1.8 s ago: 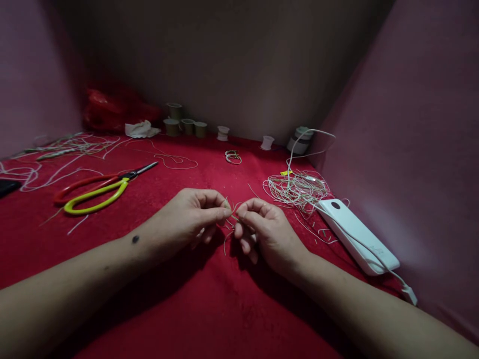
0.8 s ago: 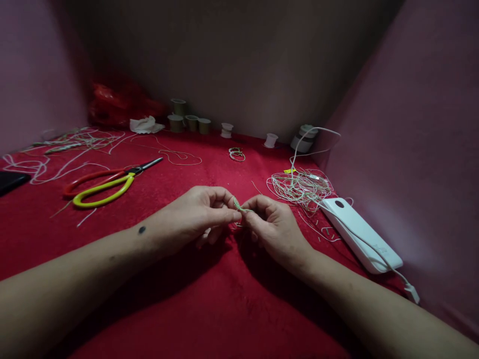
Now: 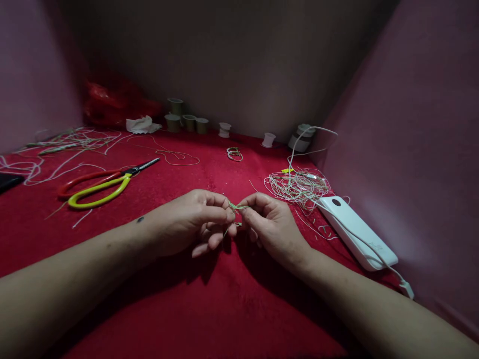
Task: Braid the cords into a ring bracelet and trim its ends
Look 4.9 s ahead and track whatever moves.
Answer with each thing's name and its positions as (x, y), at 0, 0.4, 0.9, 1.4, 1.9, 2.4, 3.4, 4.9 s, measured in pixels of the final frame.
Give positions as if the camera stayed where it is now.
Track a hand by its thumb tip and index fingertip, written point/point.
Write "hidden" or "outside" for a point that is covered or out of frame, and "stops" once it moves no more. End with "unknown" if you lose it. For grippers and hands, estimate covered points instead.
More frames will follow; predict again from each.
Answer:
left hand: (236, 219)/(235, 223) (239, 208)/(226, 219) (239, 207)/(228, 220) (237, 209)/(228, 224) (231, 213)/(226, 229) (231, 213)/(227, 230) (231, 207)/(220, 224) (224, 202)/(222, 198)
right hand: (240, 209)/(239, 214) (241, 212)/(238, 217) (238, 207)/(238, 214) (235, 208)/(238, 217) (231, 214)/(237, 218) (228, 211)/(234, 220) (230, 210)/(233, 219) (240, 206)/(245, 214)

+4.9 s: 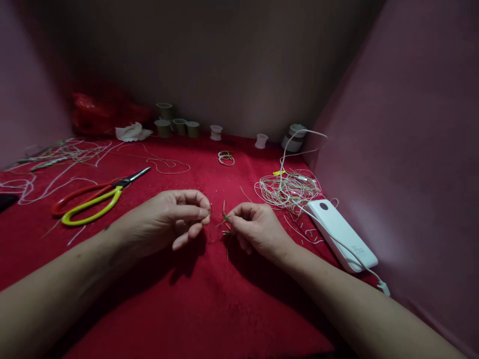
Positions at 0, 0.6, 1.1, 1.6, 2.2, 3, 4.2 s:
green braided cord piece: (225, 217) (226, 218) (226, 218) (226, 219) (227, 216) (222, 224) (219, 225)
left hand: (210, 216)/(208, 212) (210, 214)/(222, 207) (204, 209)/(212, 207) (195, 223)/(199, 234) (218, 223)/(214, 231) (224, 226)/(213, 242) (222, 230)/(211, 245)
right hand: (227, 218)/(231, 226) (227, 217)/(232, 227) (229, 220)/(234, 227) (229, 221)/(231, 226) (229, 219)/(232, 227) (224, 228)/(222, 232) (224, 234)/(218, 237)

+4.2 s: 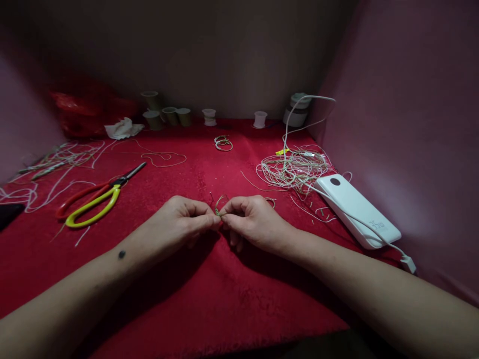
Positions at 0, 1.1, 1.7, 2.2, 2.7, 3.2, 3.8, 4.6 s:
green braided cord piece: (219, 213) (223, 210) (219, 212) (223, 206) (229, 194) (234, 185) (221, 200) (225, 195)
left hand: (222, 218)/(213, 234) (225, 218)/(214, 231) (219, 215)/(217, 226) (215, 205)/(212, 211) (223, 212)/(216, 222) (212, 201)/(211, 214) (213, 202)/(211, 211) (217, 208)/(216, 226)
right hand: (226, 222)/(219, 225) (226, 214)/(226, 218) (222, 216)/(222, 223) (224, 209)/(227, 215) (229, 192)/(232, 198) (234, 185)/(237, 191) (221, 200)/(224, 208) (226, 194)/(228, 203)

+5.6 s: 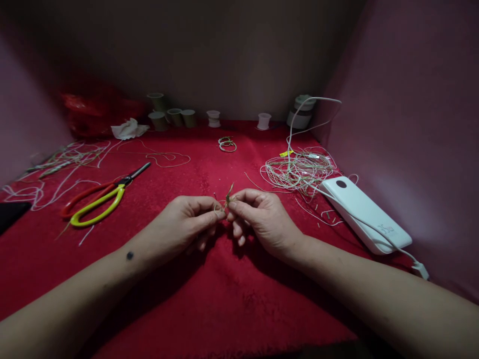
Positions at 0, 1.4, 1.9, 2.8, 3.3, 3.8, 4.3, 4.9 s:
green braided cord piece: (227, 201) (226, 210) (227, 206) (226, 211) (226, 212) (226, 211) (220, 221) (221, 221)
left hand: (229, 213)/(220, 228) (229, 212)/(222, 215) (220, 201)/(213, 204) (224, 204)/(220, 205) (222, 210)/(224, 213) (224, 211)/(224, 216) (224, 199)/(221, 200) (222, 197)/(219, 201)
right hand: (228, 202)/(230, 210) (226, 211)/(230, 220) (228, 209)/(233, 216) (228, 217)/(229, 222) (229, 221)/(230, 230) (228, 222)/(231, 231) (226, 227)/(226, 236) (227, 230)/(222, 231)

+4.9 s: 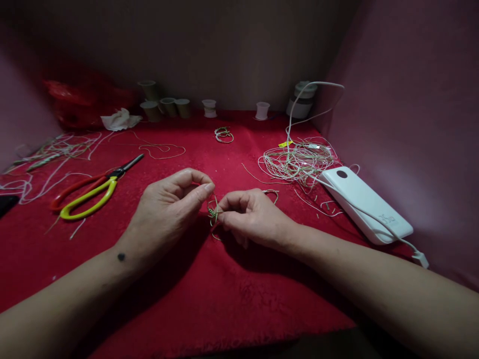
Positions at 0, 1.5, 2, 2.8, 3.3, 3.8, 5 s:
green braided cord piece: (216, 212) (217, 204) (221, 202) (221, 201) (220, 203) (217, 201) (221, 204)
left hand: (216, 188)/(213, 191) (209, 182)/(204, 188) (223, 207)/(217, 201) (219, 209)/(220, 215) (226, 208)/(227, 219) unknown
right hand: (222, 221)/(217, 222) (221, 209)/(225, 216) (223, 200)/(227, 211) (227, 195)/(231, 210) (228, 195)/(229, 206) (218, 201)/(227, 203) (222, 197)/(228, 202)

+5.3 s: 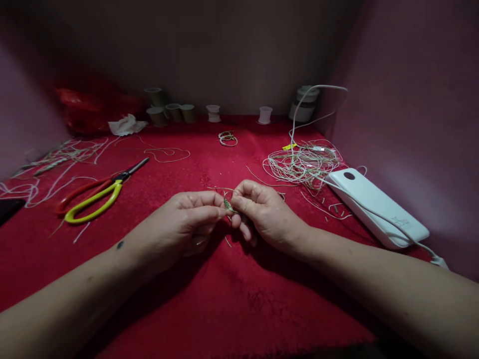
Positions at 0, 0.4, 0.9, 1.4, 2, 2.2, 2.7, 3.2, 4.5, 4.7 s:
left hand: (231, 210)/(229, 217) (219, 207)/(225, 210) (234, 210)/(234, 220) (232, 204)/(232, 219) (233, 203)/(232, 219) (231, 202)/(229, 218) (227, 200)/(213, 213) (230, 206)/(219, 217) (222, 207)/(222, 219) (225, 208)/(225, 220)
right hand: (229, 199)/(235, 203) (230, 196)/(236, 200) (228, 197)/(235, 202) (228, 198)/(234, 201) (227, 196)/(235, 201) (227, 196)/(235, 202) (249, 178)/(254, 183) (224, 209)/(222, 205) (226, 209)/(235, 217) (227, 213)/(235, 218)

